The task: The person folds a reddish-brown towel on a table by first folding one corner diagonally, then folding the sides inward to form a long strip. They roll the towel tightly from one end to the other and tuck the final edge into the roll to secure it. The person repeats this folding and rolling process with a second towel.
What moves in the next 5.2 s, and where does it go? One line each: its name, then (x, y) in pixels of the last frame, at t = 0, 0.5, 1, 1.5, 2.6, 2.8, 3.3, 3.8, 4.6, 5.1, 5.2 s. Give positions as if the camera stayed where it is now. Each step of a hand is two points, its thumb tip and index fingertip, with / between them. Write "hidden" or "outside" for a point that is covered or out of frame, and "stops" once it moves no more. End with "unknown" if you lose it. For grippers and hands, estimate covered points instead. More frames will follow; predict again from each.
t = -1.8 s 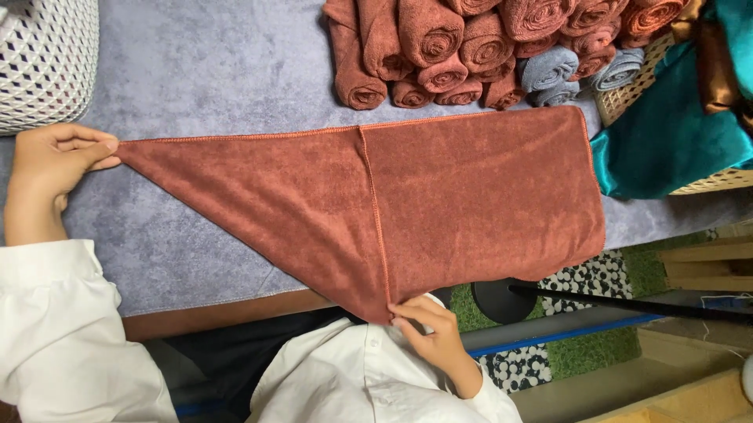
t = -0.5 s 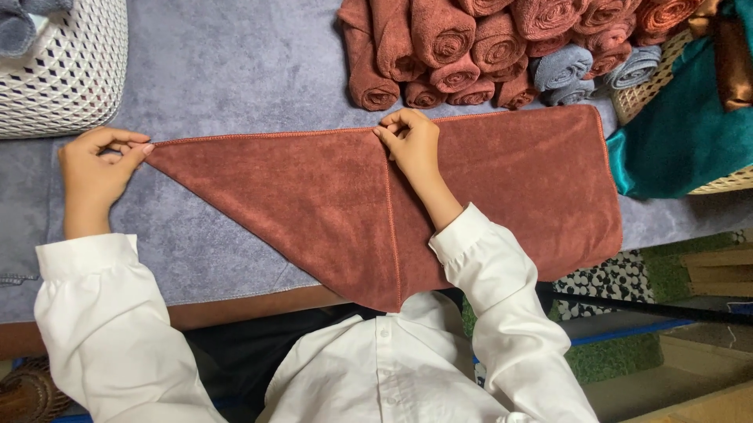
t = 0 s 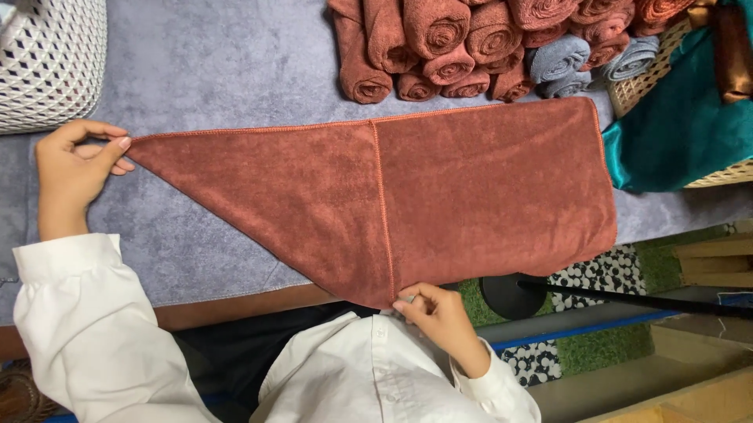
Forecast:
reddish-brown towel: (406, 194) (406, 194) (405, 196) (403, 196) (416, 194) (412, 184) (414, 187) (425, 210) (392, 178) stops
left hand: (129, 141)/(122, 136) (126, 137)/(121, 136) (127, 136)/(126, 130) (348, 144)/(345, 127) (361, 188)/(368, 173) (389, 289)/(404, 280) (394, 316)/(405, 305) (414, 345)/(418, 341) (363, 155)/(359, 150) (369, 161)/(373, 122) (393, 178)/(402, 137)
right hand: (397, 304)/(399, 302) (400, 313)/(411, 327) (405, 316)/(422, 330) (387, 318)/(392, 317) (451, 297)/(447, 294) (563, 274)/(560, 270) (599, 257)/(592, 243) (641, 272)/(642, 291) (622, 92)/(618, 85) (580, 90)/(598, 80) (563, 100)/(603, 79)

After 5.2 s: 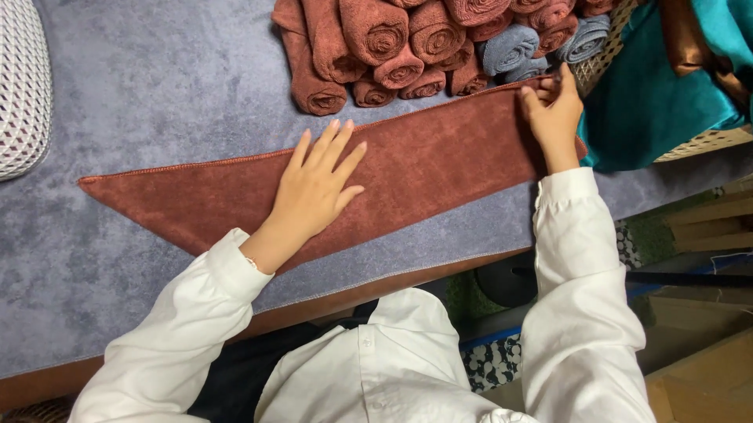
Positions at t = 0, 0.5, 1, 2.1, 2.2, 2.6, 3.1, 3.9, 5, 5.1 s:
reddish-brown towel: (359, 179) (356, 183) (353, 185) (351, 218) (344, 222) (345, 220) (336, 227) (294, 223) (392, 222) (388, 221)
left hand: (359, 186)/(362, 144) (336, 237)/(335, 189) (252, 270)/(256, 260) (172, 199)/(178, 203) (169, 215)/(171, 212) (110, 321)/(109, 300) (98, 321)/(82, 318) (493, 145)/(486, 129) (486, 139)/(491, 143) (487, 137)/(486, 142)
right hand: (525, 88)/(562, 63) (499, 155)/(501, 121) (569, 174)/(563, 158) (536, 132)/(542, 135) (535, 140)/(548, 146) (556, 214)/(553, 217) (555, 213)/(565, 236) (491, 233)/(488, 219) (510, 224)/(522, 213) (509, 225)/(519, 213)

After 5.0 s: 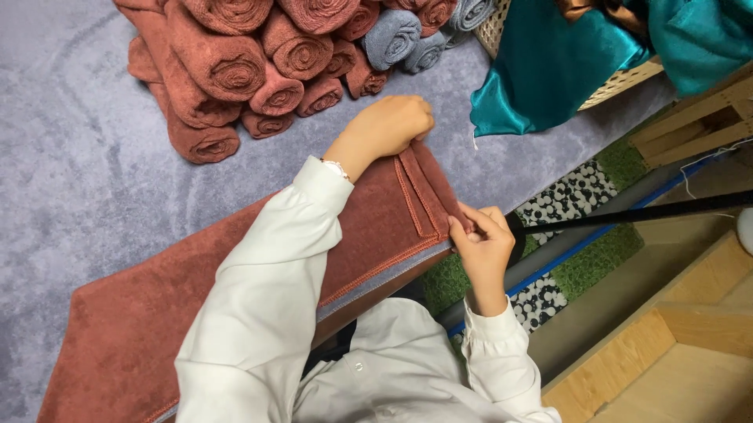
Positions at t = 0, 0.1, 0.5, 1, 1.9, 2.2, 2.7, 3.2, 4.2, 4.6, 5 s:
reddish-brown towel: (329, 253) (324, 255) (318, 254) (319, 256) (297, 267) (295, 266) (279, 281) (275, 285) (279, 283) (270, 290) (270, 295)
left hand: (408, 132)/(413, 136) (408, 131)/(408, 137) (404, 140)/(397, 145) (398, 146)/(403, 141) (381, 153)/(391, 158) (383, 154)/(389, 162) (366, 174)/(369, 176) (365, 187)/(364, 180) (370, 183)/(363, 183) (343, 199)/(352, 194) (341, 199)/(357, 189)
right hand: (452, 217)/(461, 203) (452, 218)/(457, 204) (450, 231)/(441, 216) (444, 231)/(456, 215) (423, 234)/(432, 233) (416, 241)/(431, 225) (410, 247)/(406, 241) (414, 264)/(404, 253) (396, 249)/(406, 236) (391, 261)/(374, 261) (409, 241)/(394, 209)

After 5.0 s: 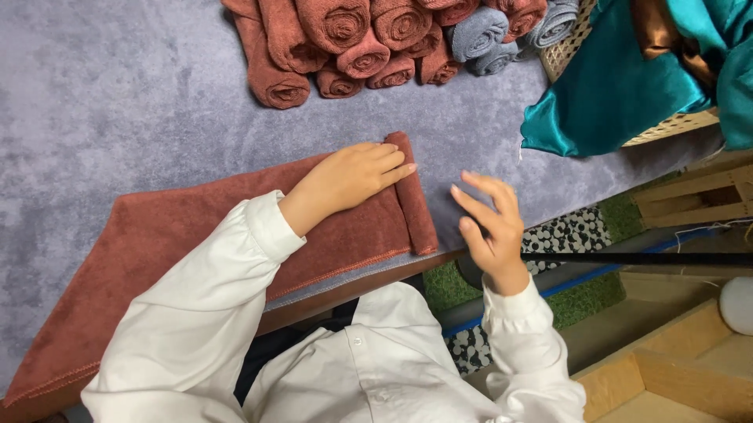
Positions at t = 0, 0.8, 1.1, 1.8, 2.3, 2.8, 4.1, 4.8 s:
reddish-brown towel: (300, 249) (253, 246) (241, 248) (238, 246) (231, 249) (221, 248) (282, 235) (271, 238)
left hand: (389, 174)/(406, 169) (409, 298)/(417, 280) (387, 277)/(384, 262) (382, 255)/(385, 258) (364, 268)/(358, 266) (357, 267)/(356, 268) (398, 251)/(384, 201) (379, 267)/(377, 264)
right hand: (458, 223)/(449, 191) (353, 217)/(328, 172) (323, 246)/(293, 184) (359, 227)/(330, 169) (306, 245)/(279, 181) (357, 217)/(324, 223) (429, 259)/(389, 204) (361, 279)/(312, 211)

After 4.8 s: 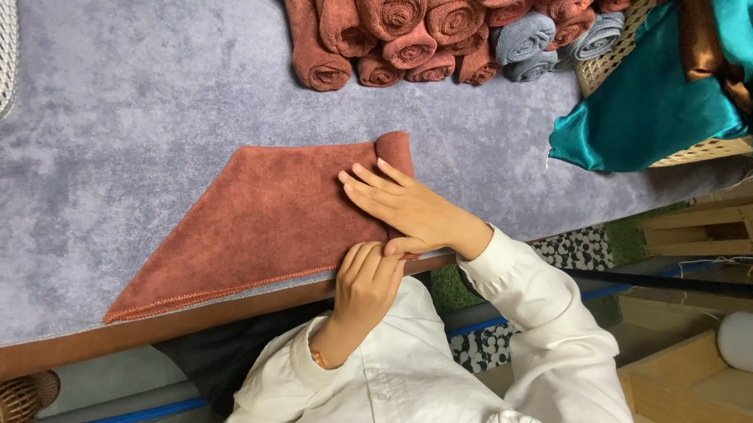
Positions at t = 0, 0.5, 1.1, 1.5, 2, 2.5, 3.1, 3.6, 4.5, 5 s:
reddish-brown towel: (300, 214) (301, 215) (343, 210) (361, 210) (346, 210) (325, 215) (340, 212) (381, 205) (378, 217) (363, 216)
left hand: (400, 255)/(398, 253) (393, 254)/(390, 255) (392, 215)/(377, 173) (381, 215)/(363, 167) (338, 245)/(309, 205) (404, 263)/(392, 249) (417, 260)/(414, 259) (419, 250)/(417, 220) (247, 284)/(244, 258) (399, 272)/(400, 257)
right hand: (385, 264)/(343, 192) (412, 211)/(384, 208) (422, 207)/(418, 205) (459, 218)/(431, 210) (430, 263)/(382, 201) (382, 266)/(328, 197) (421, 210)/(397, 208) (452, 205)/(442, 202) (432, 268)/(382, 209) (375, 275)/(325, 211)

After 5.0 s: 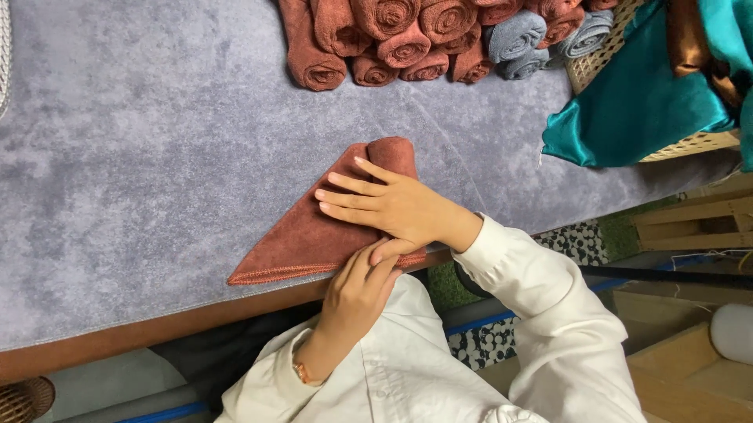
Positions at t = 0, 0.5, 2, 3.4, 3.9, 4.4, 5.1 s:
reddish-brown towel: (359, 211) (365, 209) (371, 206) (368, 200) (369, 201) (351, 198) (336, 188)
left hand: (395, 267)/(396, 252) (397, 261)/(401, 248) (278, 270)/(273, 273) (372, 258)/(371, 254) (289, 262)/(285, 256) (297, 270)/(303, 264) (346, 250)/(344, 252)
right hand: (372, 269)/(321, 208) (412, 218)/(382, 216) (349, 278)/(301, 215) (391, 245)/(368, 217) (405, 258)/(369, 216) (381, 266)/(331, 211) (348, 267)/(303, 199)

